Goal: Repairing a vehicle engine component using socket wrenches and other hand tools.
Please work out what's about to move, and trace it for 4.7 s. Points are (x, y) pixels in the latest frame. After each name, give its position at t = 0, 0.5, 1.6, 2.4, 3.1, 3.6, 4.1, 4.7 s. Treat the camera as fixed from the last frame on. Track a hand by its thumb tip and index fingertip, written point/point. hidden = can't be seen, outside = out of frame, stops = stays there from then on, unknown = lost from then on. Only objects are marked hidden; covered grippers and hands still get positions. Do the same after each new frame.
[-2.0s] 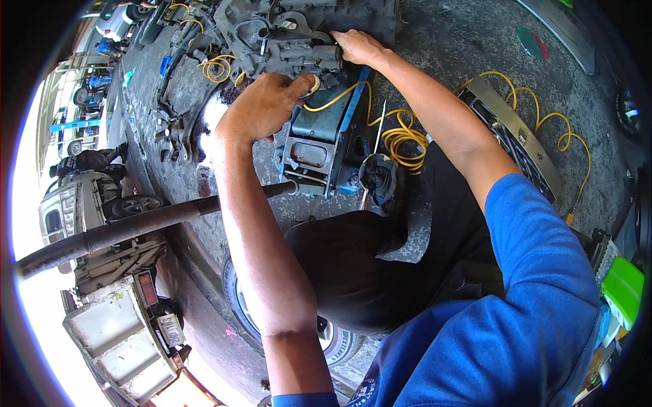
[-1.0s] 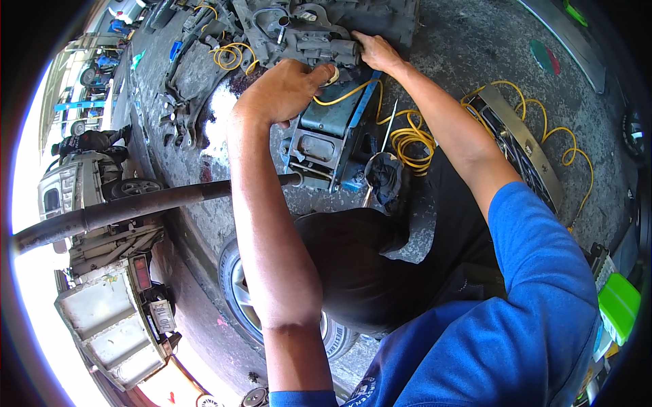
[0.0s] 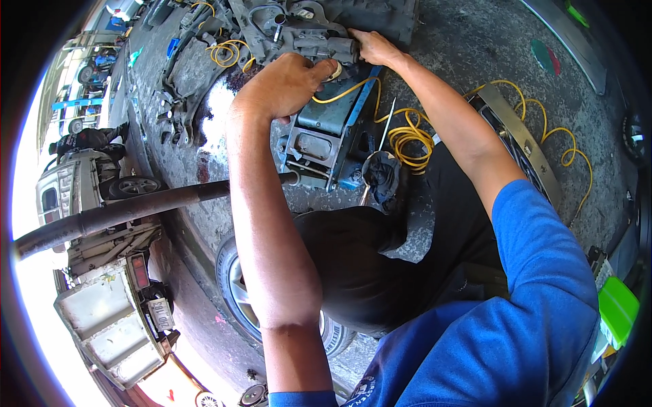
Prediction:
ratchet wrench with yellowish handle and chrome socket: (332, 72) (334, 73) (335, 68) (330, 73) (330, 73) (251, 100) (346, 39) (314, 62)
left hand: (344, 65)/(317, 77) (340, 68)/(316, 84) (340, 58)/(310, 86) (338, 62)/(305, 92) (341, 63)/(310, 90) (373, 59)/(343, 74) (355, 27)/(322, 49) (323, 52)/(291, 85)
right hand: (361, 45)/(347, 29) (364, 51)/(351, 30) (358, 41)/(347, 33) (359, 40)/(354, 35) (359, 41)/(354, 37) (353, 47)/(353, 36) (364, 39)/(357, 32) (356, 53)/(343, 43)

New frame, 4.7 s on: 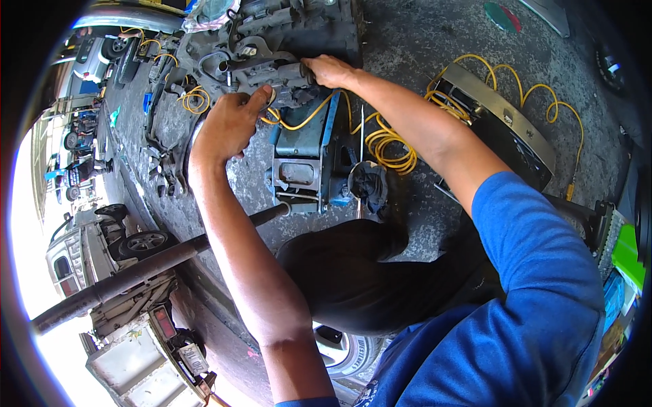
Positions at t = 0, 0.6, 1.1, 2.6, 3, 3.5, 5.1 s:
ratchet wrench with yellowish handle and chrome socket: (267, 98) (280, 92) (317, 87) (337, 134) (339, 128) (340, 132) (333, 123)
left hand: (271, 86)/(252, 124) (307, 75)/(283, 99) (338, 76)/(314, 97) (395, 119)/(393, 118) (391, 123)/(389, 121) (394, 124)/(391, 124) (391, 116)/(389, 111)
right hand: (315, 70)/(300, 64) (376, 85)/(371, 73) (419, 27)/(425, 28) (236, 42)/(240, 28) (244, 31)/(246, 21) (246, 38)/(252, 27) (240, 40)/(242, 29)

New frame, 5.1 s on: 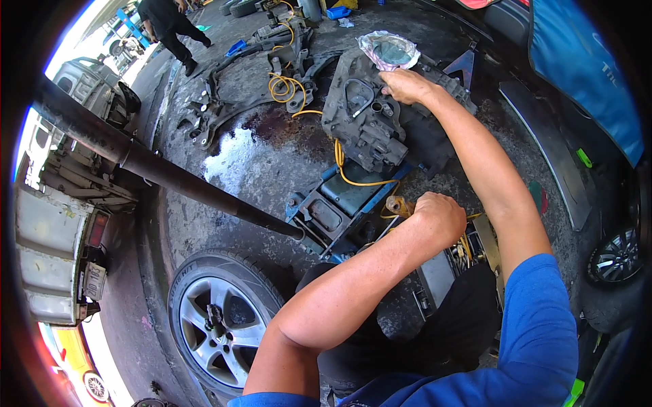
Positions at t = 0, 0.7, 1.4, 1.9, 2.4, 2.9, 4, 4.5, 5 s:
ratchet wrench with yellowish handle and chrome socket: (404, 208) (402, 208) (379, 205) (375, 196) (369, 206) (351, 185) (415, 303) stops
curved dark metal coolant pipe with bracket: (388, 108) (388, 108) (388, 108) (388, 108) (388, 108) (388, 108) (388, 108) (386, 117) (376, 112)
left hand: (445, 230)/(442, 225) (446, 231)/(443, 225) (448, 230)/(422, 225) (440, 224)/(417, 218) (435, 229)/(410, 226) (417, 200)/(391, 195) (388, 108)/(366, 94) (384, 103)/(361, 105) (375, 104)/(356, 98)
right hand: (381, 92)/(387, 85) (384, 99)/(391, 91) (493, 130)/(495, 134) (473, 182)/(478, 184) (478, 176)/(478, 178) (409, 258)/(408, 257) (416, 153)/(409, 149) (436, 237)/(436, 235) (431, 234)/(432, 234)

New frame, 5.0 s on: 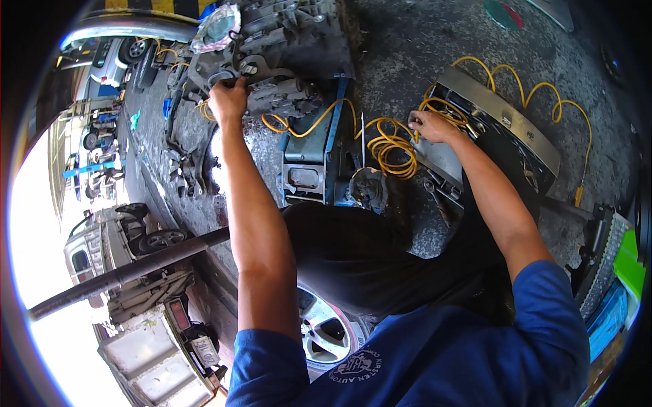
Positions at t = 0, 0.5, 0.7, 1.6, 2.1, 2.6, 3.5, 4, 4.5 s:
curved dark metal coolant pipe with bracket: (260, 75) (264, 74) (266, 73) (256, 72) (279, 56) (421, 90) (420, 67) (466, 30) (444, 53)
left hand: (249, 73)/(236, 82) (250, 76)/(241, 81) (249, 73)/(241, 79) (200, 74)/(212, 68) (223, 27)/(233, 39) (432, 52)/(418, 70) (472, 258)/(471, 226) (428, 228)/(417, 183) (374, 196)/(354, 170)
right hand: (413, 123)/(416, 122) (415, 126)/(416, 123) (415, 128)/(419, 128) (428, 118)/(432, 117) (430, 111)/(435, 106) (423, 80)/(399, 96) (424, 85)/(419, 84) (440, 50)/(440, 51) (418, 61)/(422, 59)

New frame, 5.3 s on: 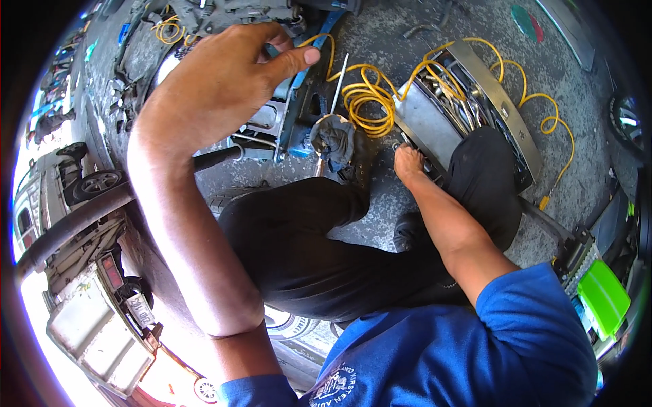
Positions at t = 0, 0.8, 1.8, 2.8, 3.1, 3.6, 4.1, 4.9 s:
ratchet wrench with yellowish handle and chrome socket: (403, 156) (390, 149) (445, 104) (447, 96) (440, 106) (296, 59) (263, 65) (267, 57)
left hand: (308, 58)/(270, 54) (338, 89)/(321, 77) (381, 81)/(370, 85) (334, 53)/(350, 59) (340, 56)/(352, 62) (382, 134)/(371, 122) (357, 97)/(349, 91) (295, 38)/(321, 35)
right hand: (396, 155)/(401, 151) (362, 137)/(369, 147) (382, 87)/(378, 103) (380, 88)/(364, 72) (390, 78)/(366, 84) (306, 60)/(304, 71) (289, 36)/(288, 43) (278, 65)/(285, 52)

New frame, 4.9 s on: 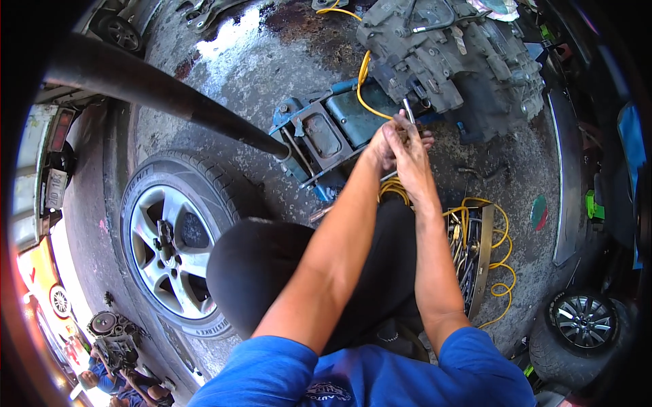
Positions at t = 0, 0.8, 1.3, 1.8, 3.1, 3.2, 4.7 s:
ratchet wrench with yellowish handle and chrome socket: (405, 127) (408, 130) (409, 132) (432, 129) (413, 138) (412, 139) (425, 129)
left hand: (401, 107)/(419, 125) (391, 107)/(408, 113) (396, 110)/(413, 113) (400, 109)/(421, 116) (393, 112)/(401, 118) (395, 113)/(407, 121) (395, 109)/(411, 123)
right hand: (388, 128)/(395, 117) (404, 129)/(404, 147) (373, 143)/(388, 151) (410, 118)/(409, 135) (415, 118)/(415, 138) (412, 122)/(413, 141) (390, 137)/(392, 147)

